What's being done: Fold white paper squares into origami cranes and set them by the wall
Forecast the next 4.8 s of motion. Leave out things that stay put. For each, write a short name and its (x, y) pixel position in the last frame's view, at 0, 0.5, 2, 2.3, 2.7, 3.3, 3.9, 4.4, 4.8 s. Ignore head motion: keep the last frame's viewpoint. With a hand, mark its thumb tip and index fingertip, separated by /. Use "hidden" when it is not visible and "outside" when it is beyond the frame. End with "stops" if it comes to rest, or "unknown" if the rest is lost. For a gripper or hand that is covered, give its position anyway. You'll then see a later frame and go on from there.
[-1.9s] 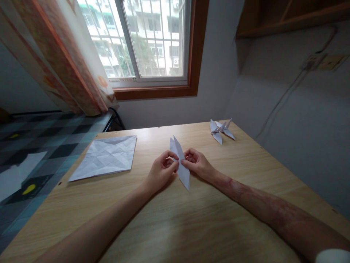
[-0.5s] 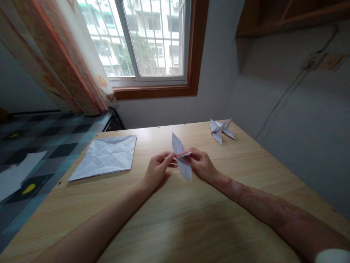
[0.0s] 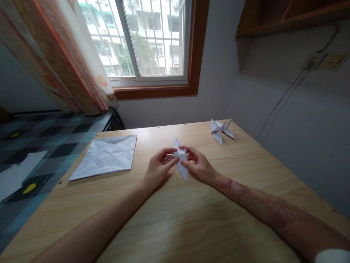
left hand: (180, 159)/(177, 152) (180, 158)/(179, 159) (180, 157)/(180, 159) (180, 157)/(180, 159) (180, 158)/(178, 158) (179, 157)/(175, 149) (178, 157)/(177, 150) (182, 160)/(180, 156) (178, 156)/(176, 152)
right hand: (181, 161)/(178, 150) (180, 158)/(184, 162) (182, 158)/(177, 164) (183, 158)/(183, 165) (183, 158)/(186, 158) (183, 157)/(185, 154) (182, 163)/(180, 153) (183, 156)/(184, 151) (180, 161)/(181, 152)

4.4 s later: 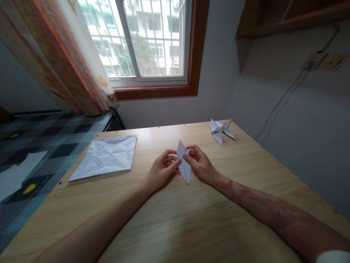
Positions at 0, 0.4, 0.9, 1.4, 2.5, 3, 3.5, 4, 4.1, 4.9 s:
white origami crane: (184, 162) (180, 159) (180, 161) (182, 156) (180, 161) (180, 161) (181, 161) (177, 154) (175, 153) (177, 148)
left hand: (182, 161)/(180, 156) (179, 157)/(176, 153) (176, 155)/(177, 152) (182, 160)/(180, 158) (181, 158)/(181, 163) (180, 157)/(181, 162) (182, 159)/(183, 163) (176, 153)/(177, 156) (174, 153)/(175, 155) (169, 152)/(169, 154)
right hand: (183, 156)/(184, 152) (181, 162)/(181, 153) (182, 165)/(179, 151) (182, 157)/(183, 160) (192, 148)/(191, 149) (192, 150)/(194, 150) (190, 150)/(194, 149) (184, 157)/(184, 154) (179, 164)/(180, 159) (189, 151)/(190, 155)

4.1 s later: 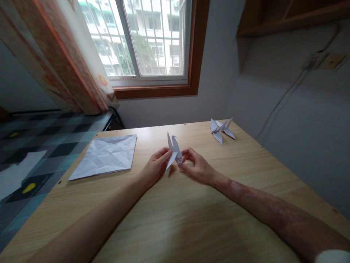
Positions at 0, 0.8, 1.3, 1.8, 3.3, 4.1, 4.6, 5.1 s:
white origami crane: (175, 153) (177, 148) (186, 141) (201, 133) (206, 132) stops
creased white paper square: (108, 155) (108, 155) (108, 155) (108, 155) (108, 155) (106, 152) (108, 149) (125, 150)
left hand: (174, 152)/(175, 154) (169, 151)/(169, 153) (167, 151)/(167, 152) (170, 153)/(169, 154) (171, 157)/(170, 154) (112, 171)/(120, 150) (108, 165)/(119, 152) unknown
right hand: (179, 164)/(180, 158) (189, 150)/(190, 155) (198, 139)/(195, 140) (204, 143)/(205, 138) (189, 165)/(182, 151) (189, 165)/(183, 151) (189, 165)/(183, 151) (190, 159)/(186, 147)

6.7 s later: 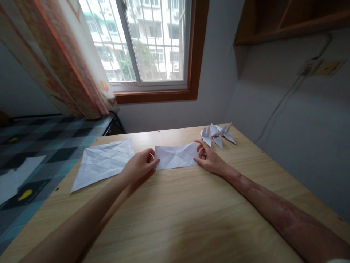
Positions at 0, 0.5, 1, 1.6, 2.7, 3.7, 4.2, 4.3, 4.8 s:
creased white paper square: (176, 156) (177, 157) (177, 157) (178, 161) (178, 164) (178, 165) (177, 165) stops
left hand: (159, 159)/(155, 162) (165, 167)/(168, 157) (167, 168)/(169, 164) (163, 153)/(161, 152) (175, 171)/(180, 163) (174, 170)/(176, 162) (170, 166)/(165, 153) (170, 165)/(165, 154) (171, 167)/(168, 162)
right hand: (194, 158)/(193, 145) (191, 167)/(186, 155) (190, 164)/(190, 156) (194, 156)/(191, 157) (188, 178)/(179, 160) (186, 193)/(181, 162) stops

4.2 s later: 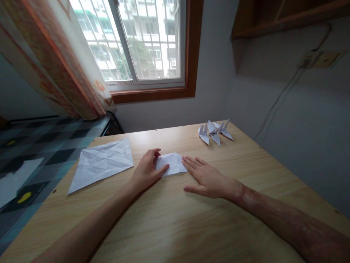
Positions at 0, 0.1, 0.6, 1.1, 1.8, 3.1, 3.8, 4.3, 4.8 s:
left hand: (167, 165)/(162, 152) (167, 164)/(162, 153) (169, 166)/(165, 161) (168, 165)/(167, 162) (176, 176)/(179, 167) (162, 158)/(162, 150) (167, 160)/(166, 155) (165, 159)/(164, 155) (167, 163)/(164, 154)
right hand: (184, 191)/(180, 162) (184, 191)/(180, 162) (185, 191)/(180, 163) (186, 190)/(179, 164) (186, 183)/(182, 162) (188, 162)/(179, 159) (184, 167)/(180, 150) (189, 159)/(182, 151) (188, 165)/(180, 151)

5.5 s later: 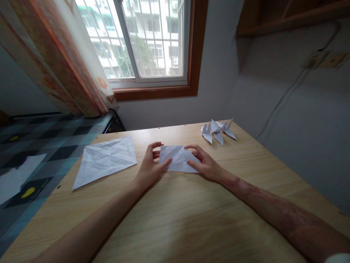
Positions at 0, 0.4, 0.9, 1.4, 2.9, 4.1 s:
creased white paper square: (178, 159) (178, 155) (178, 167) (182, 167) (179, 165) (180, 164)
left hand: (170, 158)/(163, 146) (180, 170)/(183, 162) (175, 160)/(175, 164) (175, 164)/(177, 166) (179, 177)/(179, 156) (173, 173)/(180, 159)
right hand: (187, 162)/(185, 151) (187, 167)/(186, 158) (188, 160)/(191, 145) (190, 159)/(187, 155) (195, 179)/(189, 157) (193, 175)/(185, 160)

